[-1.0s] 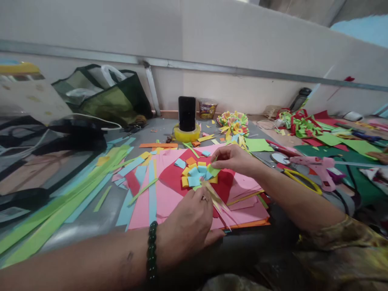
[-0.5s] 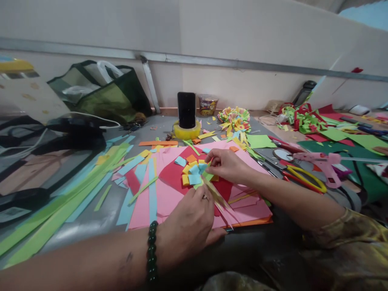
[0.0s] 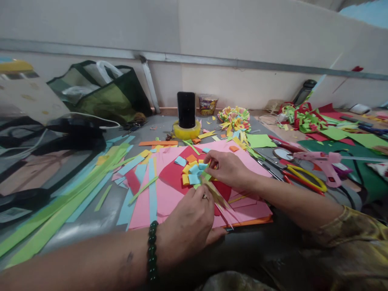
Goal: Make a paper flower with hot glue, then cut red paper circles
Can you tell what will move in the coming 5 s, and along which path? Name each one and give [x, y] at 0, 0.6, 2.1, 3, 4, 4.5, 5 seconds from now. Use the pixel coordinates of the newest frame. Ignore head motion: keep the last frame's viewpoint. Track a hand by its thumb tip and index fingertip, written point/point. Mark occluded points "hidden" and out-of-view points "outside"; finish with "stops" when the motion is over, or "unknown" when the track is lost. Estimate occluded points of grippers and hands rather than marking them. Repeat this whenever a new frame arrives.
left hand: [225, 231]/[206, 201] [225, 231]/[206, 202] [226, 231]/[210, 201] [225, 231]/[209, 202] [223, 230]/[210, 192] [220, 231]/[211, 193] [217, 232]/[207, 203]
right hand: [209, 169]/[204, 165] [206, 170]/[204, 165] [212, 173]/[209, 180] [211, 175]/[211, 182] [222, 153]/[212, 163] [223, 146]/[213, 153] [241, 125]/[234, 122]

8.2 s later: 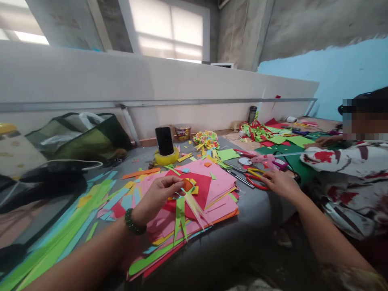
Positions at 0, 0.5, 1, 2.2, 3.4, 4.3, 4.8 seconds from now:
small orange paper piece: [187, 185] [186, 183] [188, 183] [193, 193] hidden hidden hidden
scissors with red and yellow handles: [255, 175] [262, 176] [255, 201] [244, 214] [253, 183] [251, 194] [251, 194]
pink hot glue gun: [267, 160] [267, 160] [267, 160] [267, 160] [267, 160] [267, 148] [204, 173]
left hand: [191, 182]/[184, 188] [188, 178]/[181, 183] [191, 181]/[185, 184] [197, 191]/[196, 194] [198, 201]/[195, 206] [187, 230]/[185, 240] [188, 229]/[192, 227]
right hand: [261, 176]/[261, 183] [260, 178]/[258, 168] [254, 226]/[237, 182] [236, 247]/[224, 203] [253, 182]/[251, 177] [257, 150]/[274, 160] [202, 183]/[222, 182]

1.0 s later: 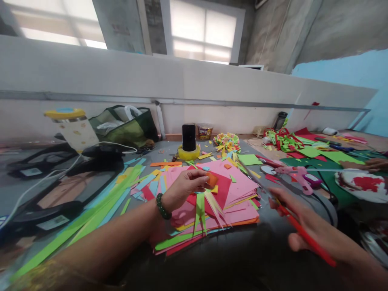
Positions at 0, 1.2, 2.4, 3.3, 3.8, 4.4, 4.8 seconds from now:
small orange paper piece: [212, 179] [216, 190] hidden hidden hidden hidden hidden
scissors with red and yellow handles: [284, 211] [267, 222] [276, 194] [276, 204] stops
pink hot glue gun: [296, 174] [296, 174] [296, 174] [300, 158] [228, 173] [223, 176] [220, 177]
left hand: [215, 178]/[208, 180] [221, 188]/[217, 192] [220, 199]/[215, 202] [205, 224]/[202, 232] [205, 223]/[209, 223] [205, 224]/[214, 213] [205, 225]/[209, 222]
right hand: [279, 236]/[260, 189] [255, 253]/[243, 207] [275, 192]/[273, 187] [287, 158]/[306, 172] [224, 182]/[244, 185] [219, 186]/[234, 188] [219, 187]/[232, 188]

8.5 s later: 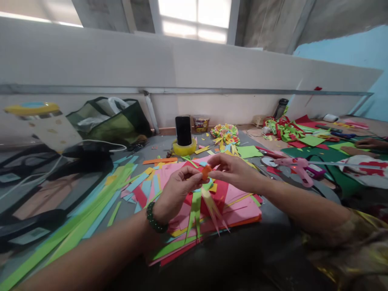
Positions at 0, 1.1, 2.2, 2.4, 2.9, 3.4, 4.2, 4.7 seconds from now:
small orange paper piece: [206, 171] [203, 183] stops
left hand: [210, 174]/[201, 179] [186, 196]/[195, 197] [192, 204]/[193, 206] [191, 205]/[193, 206] [191, 204]/[194, 206] [190, 205]/[193, 208] [186, 211]/[193, 210] [192, 182]/[187, 179]
right hand: [209, 175]/[208, 169] [203, 180]/[200, 180] [209, 188]/[203, 191] [210, 189]/[205, 193] [211, 189]/[204, 191] [212, 188]/[202, 190] [207, 215]/[198, 212] [234, 190]/[225, 190]

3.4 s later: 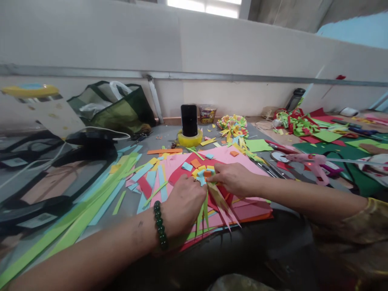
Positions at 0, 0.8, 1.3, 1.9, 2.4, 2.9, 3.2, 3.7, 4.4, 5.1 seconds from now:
short green paper strip: hidden hidden hidden hidden hidden hidden hidden hidden [237, 148] [214, 173]
multicolored paper flower with ribbon tails: [206, 175] [206, 175] [208, 176] [208, 175] [211, 177] [213, 177] [213, 182] stops
left hand: [196, 198]/[198, 201] [192, 204]/[199, 203] [198, 175]/[192, 171] [197, 176]/[196, 163] [200, 188]/[205, 190] [199, 186]/[203, 190] [205, 178]/[207, 177] [206, 174]/[207, 174] [213, 166]/[213, 163] [207, 173]/[215, 168]
right hand: [219, 181]/[208, 183] [215, 210]/[205, 206] [242, 185]/[233, 184] [239, 188]/[230, 186] [240, 188]/[231, 187] [242, 188]/[234, 188] [266, 161]/[260, 160] [257, 155]/[256, 155] [242, 154]/[240, 160] [212, 178]/[222, 176]

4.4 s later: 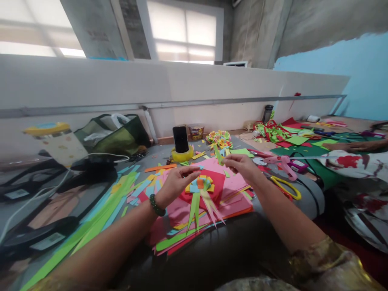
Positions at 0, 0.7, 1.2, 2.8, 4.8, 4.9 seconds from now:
pink hot glue gun: [281, 163] [281, 163] [281, 163] [281, 163] [218, 183] [218, 183]
short green paper strip: [218, 156] [202, 178] [198, 175] [195, 174] hidden hidden
left hand: [200, 172]/[202, 171] [197, 179]/[203, 174] [206, 183]/[202, 183] [208, 180]/[202, 186] unknown
right hand: [222, 160]/[223, 165] [199, 180]/[207, 178] [209, 185]/[208, 186] [211, 189]/[205, 186] [215, 192]/[220, 197] [216, 192]/[218, 196]

